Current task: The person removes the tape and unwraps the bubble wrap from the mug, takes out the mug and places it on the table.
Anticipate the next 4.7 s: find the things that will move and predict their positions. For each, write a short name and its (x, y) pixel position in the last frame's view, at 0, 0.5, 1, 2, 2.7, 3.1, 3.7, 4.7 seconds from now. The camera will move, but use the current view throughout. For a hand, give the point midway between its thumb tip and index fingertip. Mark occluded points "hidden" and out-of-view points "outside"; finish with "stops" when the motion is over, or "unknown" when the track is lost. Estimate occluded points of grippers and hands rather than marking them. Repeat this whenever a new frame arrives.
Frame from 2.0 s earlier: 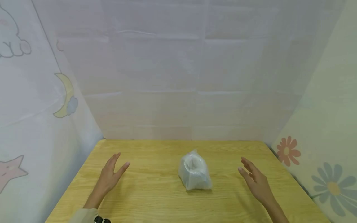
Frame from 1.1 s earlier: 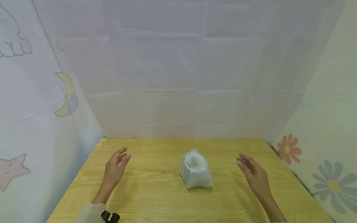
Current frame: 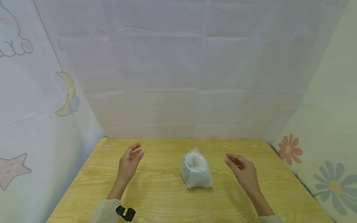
left hand: (145, 148) (153, 147) (158, 149) (171, 153) (181, 157) (184, 156) (188, 157) (191, 158)
right hand: (231, 159) (224, 158) (218, 157) (208, 158) (204, 157) (202, 157) (200, 157) (197, 157)

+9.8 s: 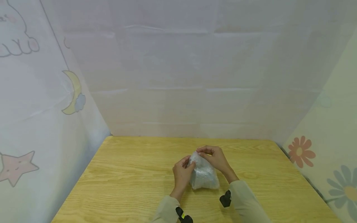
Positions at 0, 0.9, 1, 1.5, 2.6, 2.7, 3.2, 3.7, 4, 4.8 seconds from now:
left hand: (197, 160) (197, 160) (197, 160) (197, 160) (196, 159) (197, 159) (195, 159) (195, 161) (190, 157) (187, 152)
right hand: (202, 153) (201, 147) (201, 147) (203, 146) (200, 152) (200, 152) (199, 149) (199, 147) (203, 148) (208, 161)

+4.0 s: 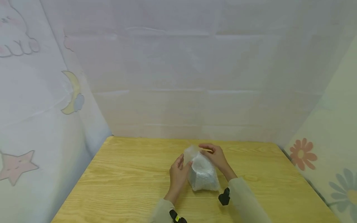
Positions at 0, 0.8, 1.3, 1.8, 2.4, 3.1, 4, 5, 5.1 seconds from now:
left hand: (191, 158) (188, 153) (187, 153) (186, 155) (186, 156) (184, 154) (195, 163) (201, 166) (201, 166)
right hand: (204, 149) (209, 162) (207, 166) (206, 166) (207, 166) (209, 165) (215, 171) (213, 174) (213, 174)

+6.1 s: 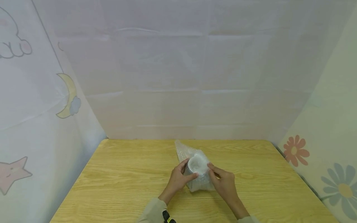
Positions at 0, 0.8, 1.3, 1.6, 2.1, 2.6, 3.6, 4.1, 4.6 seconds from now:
right hand: (213, 169) (210, 170) (207, 170) (208, 169) (210, 166) (212, 164) (207, 167) (208, 166) (208, 163)

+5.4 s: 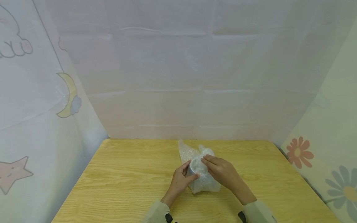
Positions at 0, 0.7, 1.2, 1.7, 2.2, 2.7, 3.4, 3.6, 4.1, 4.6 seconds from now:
right hand: (209, 164) (209, 163) (212, 160) (211, 162) (214, 160) (217, 158) (218, 159) (220, 158) (225, 157) (228, 157)

